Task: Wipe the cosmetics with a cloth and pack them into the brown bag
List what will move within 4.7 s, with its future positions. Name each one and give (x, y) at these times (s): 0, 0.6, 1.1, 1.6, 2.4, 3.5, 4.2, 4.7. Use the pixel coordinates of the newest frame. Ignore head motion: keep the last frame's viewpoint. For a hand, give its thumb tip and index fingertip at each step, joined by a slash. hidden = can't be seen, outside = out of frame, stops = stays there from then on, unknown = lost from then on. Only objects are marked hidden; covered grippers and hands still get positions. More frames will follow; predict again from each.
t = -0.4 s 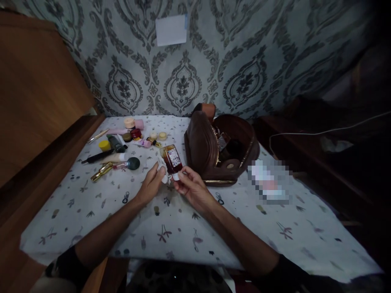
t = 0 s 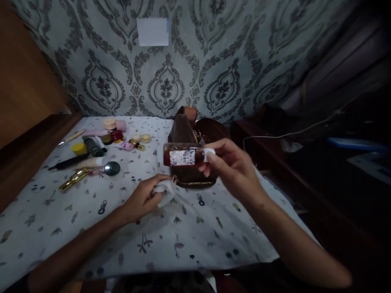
brown bottle with white cap: (185, 155) (213, 150) (212, 154) (211, 163) (213, 159) stops
small white cloth: (165, 190) (207, 193) (202, 194) (201, 194) (195, 201) hidden (113, 163) (114, 165)
left hand: (165, 190)/(173, 180) (202, 196)/(210, 173) (198, 199)/(208, 175) (198, 198)/(209, 174) (190, 204)/(201, 178) (119, 165)/(112, 155) (119, 163)/(116, 162) (116, 162)/(113, 162)
right hand: (207, 154)/(205, 153) (223, 142)/(218, 140) (217, 146)/(220, 153) (218, 160)/(218, 163) (225, 166)/(223, 170) (135, 193)/(136, 194) (135, 196)/(136, 199) (135, 197)/(136, 199)

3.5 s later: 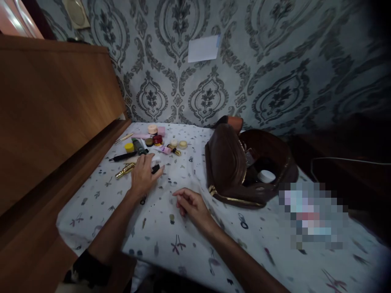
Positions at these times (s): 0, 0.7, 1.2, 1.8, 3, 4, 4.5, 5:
small white cloth: hidden (155, 164) (154, 165) (150, 163) (148, 163) hidden hidden (166, 171)
small jar with yellow lid: (129, 147) (129, 147) (129, 147) (129, 147) (129, 147) (129, 147) (128, 147) (176, 182)
left hand: (161, 166)/(155, 156) (160, 165)/(157, 163) (157, 164)/(153, 163) (153, 161)/(151, 162) (152, 160)/(152, 162) unknown
right hand: (174, 195)/(173, 196) (174, 197)/(173, 201) (174, 198)/(173, 201) (173, 199)/(173, 201) (174, 199)/(172, 200) (174, 197)/(173, 201) (175, 197)/(174, 201) (177, 198)/(175, 186)

